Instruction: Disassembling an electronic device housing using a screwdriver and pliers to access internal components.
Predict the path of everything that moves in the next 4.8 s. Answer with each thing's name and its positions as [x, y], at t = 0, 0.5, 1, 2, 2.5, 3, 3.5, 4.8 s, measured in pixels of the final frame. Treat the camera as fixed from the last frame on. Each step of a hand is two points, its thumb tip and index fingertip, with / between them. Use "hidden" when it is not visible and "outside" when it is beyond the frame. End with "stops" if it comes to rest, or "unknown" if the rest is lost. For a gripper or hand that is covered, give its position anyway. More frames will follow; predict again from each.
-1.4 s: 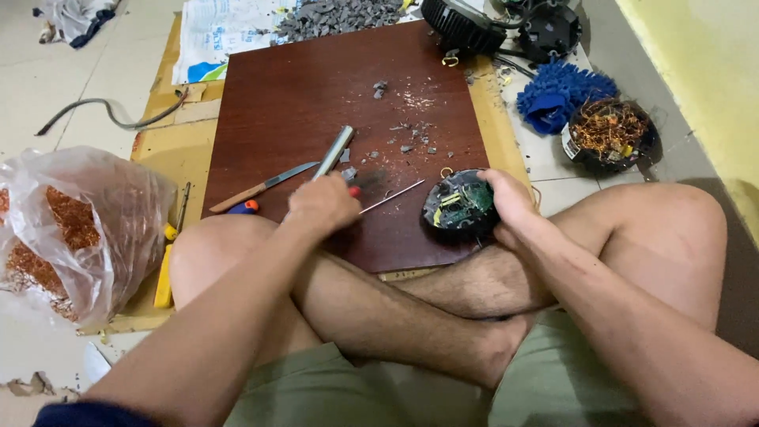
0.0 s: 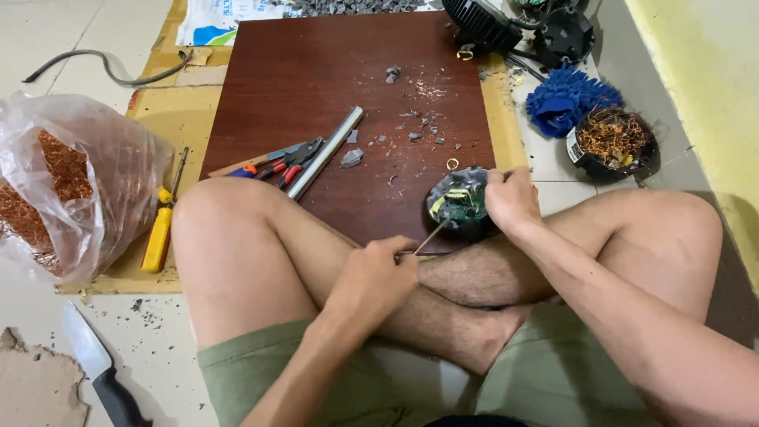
round black device housing with green circuit board: [463, 204] [457, 212] [453, 221] [456, 222] [451, 227] [456, 229] [461, 224] [476, 213]
left hand: [409, 257]/[414, 246] [416, 264]/[428, 254] [414, 272]/[427, 260] [416, 271]/[427, 259] [413, 271]/[426, 261] [405, 276]/[422, 267] [430, 264]/[434, 261] [459, 262]/[467, 254]
right hand: [495, 169]/[506, 177] [467, 171]/[465, 177] [459, 217]/[467, 208] [465, 188]/[473, 177] [467, 193]/[475, 196] [457, 189]/[452, 192] [459, 185]/[459, 188] [479, 178]/[477, 179]

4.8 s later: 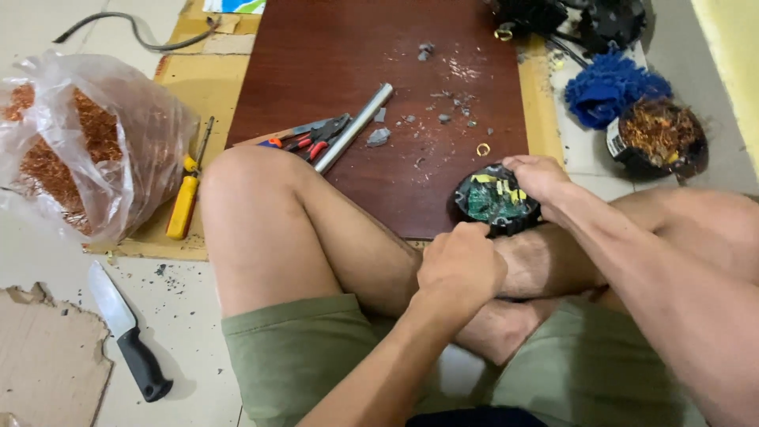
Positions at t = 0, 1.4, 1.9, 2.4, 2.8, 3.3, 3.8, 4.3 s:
round black device housing with green circuit board: [496, 199] [500, 201] [501, 200] [494, 200] [495, 200] [475, 204] [495, 199] [483, 200]
screwdriver with long thin steel shaft: hidden [477, 234] [481, 224] [478, 220] [476, 216] [458, 211] [438, 206] [450, 237]
left hand: [480, 247]/[488, 240] [470, 236]/[473, 227] [474, 231]/[481, 219] [485, 225]/[486, 212] [466, 215]/[469, 211] [498, 246]/[498, 236] [432, 221]/[441, 208] [442, 252]/[456, 239]
right hand: [502, 163]/[499, 164] [504, 166]/[494, 162] [505, 166]/[498, 161] [508, 164]/[501, 157] [504, 164]/[497, 157] [514, 168]/[505, 163] [528, 144]/[518, 157] [501, 192]/[514, 183]

